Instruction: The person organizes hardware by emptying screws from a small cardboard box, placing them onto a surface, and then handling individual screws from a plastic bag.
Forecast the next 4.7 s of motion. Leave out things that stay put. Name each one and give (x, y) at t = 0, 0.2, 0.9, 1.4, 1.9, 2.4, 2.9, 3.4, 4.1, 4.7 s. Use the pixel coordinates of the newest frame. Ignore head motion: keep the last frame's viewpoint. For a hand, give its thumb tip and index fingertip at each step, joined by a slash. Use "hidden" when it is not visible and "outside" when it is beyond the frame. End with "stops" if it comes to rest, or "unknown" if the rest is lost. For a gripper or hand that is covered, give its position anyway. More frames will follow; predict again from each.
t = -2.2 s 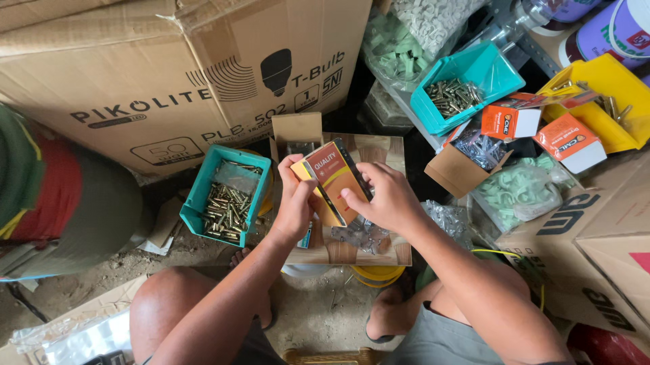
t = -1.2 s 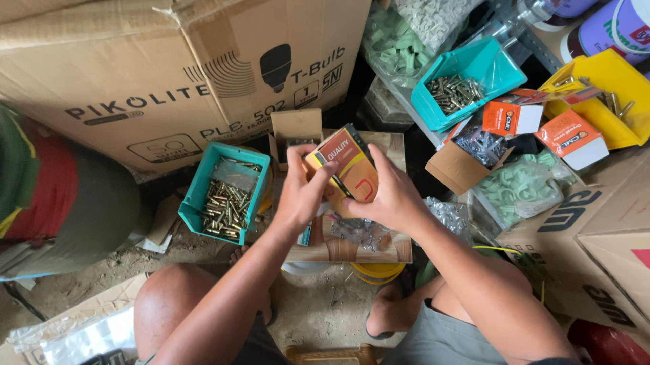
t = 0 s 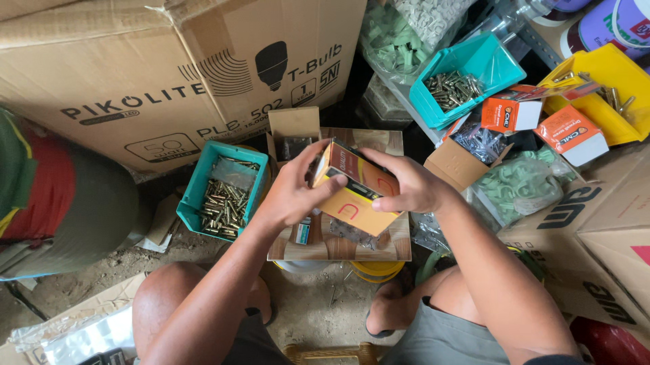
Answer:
small orange and yellow cardboard box: (357, 189) (359, 191) (345, 192) (335, 203) (338, 203) (330, 201) (323, 191) (318, 186) (340, 206) (337, 187)
strip of clear tape with torn orange paper: hidden hidden hidden hidden hidden hidden hidden hidden (373, 197) (365, 177)
left hand: (346, 181)/(333, 144) (347, 182)/(334, 151) (335, 172)/(320, 176) (334, 180)/(316, 183) (333, 182)/(316, 185) (331, 183)/(312, 169) (330, 174)/(313, 167) (329, 178)/(315, 165) (332, 197)/(329, 169) (329, 182)/(319, 151)
right hand: (372, 209)/(356, 155) (372, 212)/(352, 160) (350, 182)/(341, 180) (341, 190)/(344, 190) (340, 198)/(344, 190) (334, 199)/(338, 198) (334, 207)/(321, 202) (313, 226)/(333, 208) (391, 144)/(395, 183) (372, 191)/(390, 130)

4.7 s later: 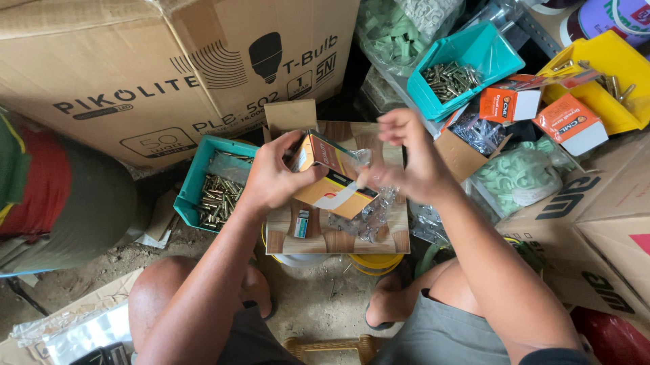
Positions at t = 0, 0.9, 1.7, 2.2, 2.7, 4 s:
small orange and yellow cardboard box: (333, 178) (337, 188) (334, 183) (335, 185) (341, 180) (319, 154)
pile of black screws: hidden hidden hidden (342, 179) (347, 174) (321, 155)
left hand: (325, 173)/(315, 142) (329, 157)/(305, 135) (331, 172)/(316, 159) (323, 180)/(316, 157) (327, 168)/(309, 158) (318, 159)/(288, 110)
right hand: (368, 181)/(386, 119) (355, 175)/(356, 171) (351, 185)/(347, 171) (361, 174)/(361, 170) (368, 160)/(367, 161) (362, 146)/(369, 130)

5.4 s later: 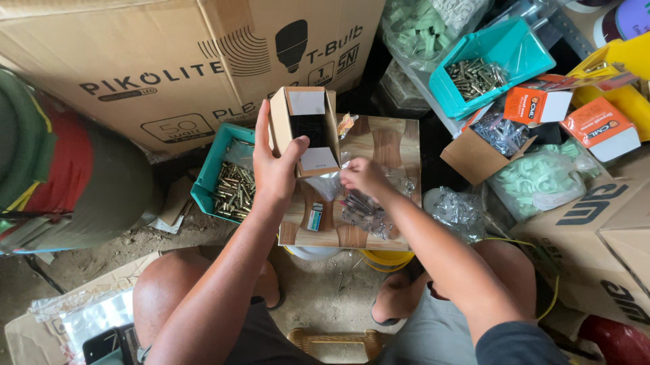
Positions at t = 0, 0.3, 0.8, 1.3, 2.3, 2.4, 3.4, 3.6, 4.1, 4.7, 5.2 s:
small orange and yellow cardboard box: (307, 131) (307, 130) (309, 130) (320, 136) (342, 153) (343, 150) (364, 178) (364, 192) (369, 229) (399, 177) (392, 189)
pile of black screws: (309, 130) (309, 127) (313, 128) (329, 137) (367, 158) (374, 160) (408, 182) (413, 197) (401, 231) (400, 194) (387, 193)
strip of clear tape with torn orange paper: (346, 125) (347, 124) (350, 123) (361, 132) (374, 142) (379, 151) (387, 200) (385, 217) (372, 266) hidden hidden
pink and metal stapler: (357, 205) (351, 206) (323, 221) (325, 228) stops
crumpled clear plastic wrapper: (378, 205) (381, 189) (385, 188) (385, 188) (399, 181) (389, 222) stops
left hand: (307, 129)/(265, 92) (309, 129)/(266, 91) (311, 129)/(269, 91) (323, 138)/(282, 97) (340, 143)/(307, 116) (348, 147)/(316, 113) (363, 186)/(363, 137) (363, 197)/(375, 160) (368, 218)/(380, 191) (345, 167)/(335, 140) (343, 171)/(333, 146)
right hand: (340, 173)/(348, 169) (354, 218)/(359, 199) (330, 235)/(335, 223) (329, 216)/(345, 218) (350, 214)/(355, 205) (369, 182)/(363, 176) (393, 137)/(388, 141) (398, 141)/(377, 149) (378, 184)/(364, 200) (411, 179)/(409, 173) (398, 190)/(409, 171)

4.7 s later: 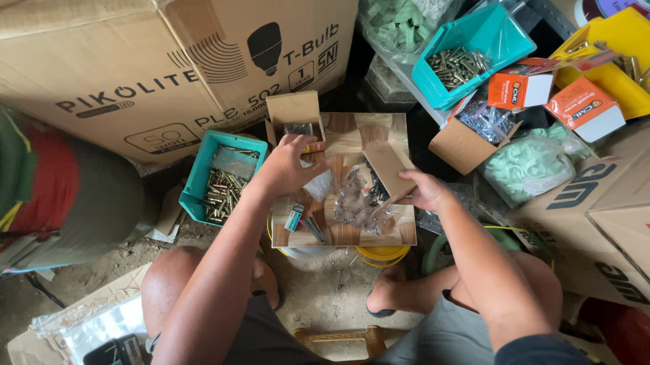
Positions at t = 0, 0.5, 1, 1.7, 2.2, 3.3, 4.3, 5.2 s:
small orange and yellow cardboard box: (388, 172) (381, 185) (373, 189) (382, 178) (397, 168) (368, 145) (341, 203) (331, 162)
pile of black screws: (377, 190) (359, 190) (348, 202) (355, 201) (370, 203) stops
left hand: (327, 167)/(317, 140) (326, 171)/(315, 147) (325, 171)/(314, 149) (322, 171)/(311, 147) (321, 171)/(311, 147) (340, 148)/(346, 167) (341, 176)/(340, 168) (324, 161)/(315, 129)
right hand: (399, 173)/(398, 168) (386, 185)/(397, 165) (380, 195)/(391, 172) (383, 192)/(401, 160) (402, 170)/(413, 152) (362, 176)/(359, 145) (359, 183)/(358, 143) (359, 168)/(361, 171)

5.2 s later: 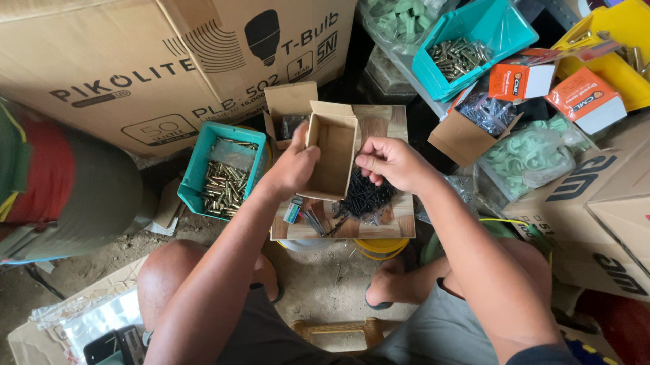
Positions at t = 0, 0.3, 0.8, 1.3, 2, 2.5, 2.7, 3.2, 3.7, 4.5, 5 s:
small orange and yellow cardboard box: (329, 154) (329, 153) (318, 137) (326, 161) (360, 137) (344, 149) (353, 149) (329, 131) (323, 145) (367, 119) (365, 118)
left hand: (322, 152)/(313, 120) (316, 153)/(307, 119) (301, 139)/(296, 106) (322, 155)/(311, 117) (343, 133)/(306, 108) (353, 153)/(314, 104) (358, 155)/(318, 106) (318, 128)/(270, 102) (317, 150)/(277, 99) (312, 131)/(277, 93) (299, 127)/(268, 100)
right hand: (357, 160)/(359, 163) (361, 159)/(357, 159) (378, 157)/(372, 157) (355, 204)/(367, 162) (345, 163)/(344, 155) (330, 156)/(335, 134) (337, 152)/(331, 144) (365, 160)/(363, 162) (382, 152)/(382, 155) (399, 119)/(404, 122) (395, 120)/(400, 120)

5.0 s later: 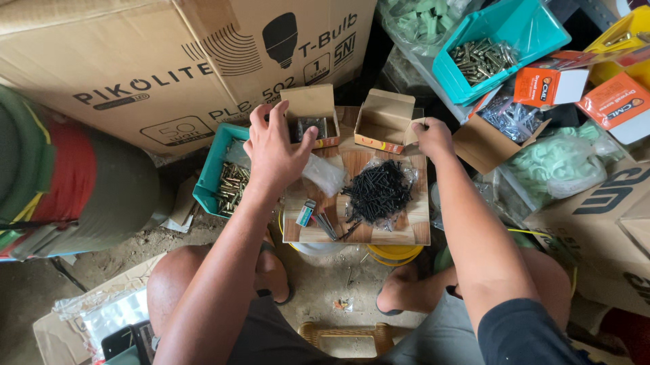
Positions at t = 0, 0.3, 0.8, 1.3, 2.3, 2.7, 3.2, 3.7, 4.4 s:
pink and metal stapler: (326, 225) (326, 225) (326, 225) (322, 215) (319, 191) (330, 180) (380, 136) (377, 160) (384, 154)
small clear plastic bag: hidden hidden hidden (322, 174) (322, 174) (319, 176) (342, 127) (342, 141) (361, 168)
left hand: (316, 133)/(285, 105) (310, 133)/(283, 107) (315, 132)/(290, 107) (312, 134)/(292, 114) (309, 138)/(294, 122) (311, 138)/(297, 125) (332, 143)/(315, 145) (342, 135)/(343, 138) (361, 152)/(363, 149)
right hand: (413, 124)/(418, 124) (407, 122)/(418, 122) (341, 202)/(346, 205) (322, 225)/(333, 216) (325, 195)/(327, 190) (331, 189)/(334, 179) (360, 139)/(366, 137) (359, 170)/(367, 170) (367, 160)/(377, 167)

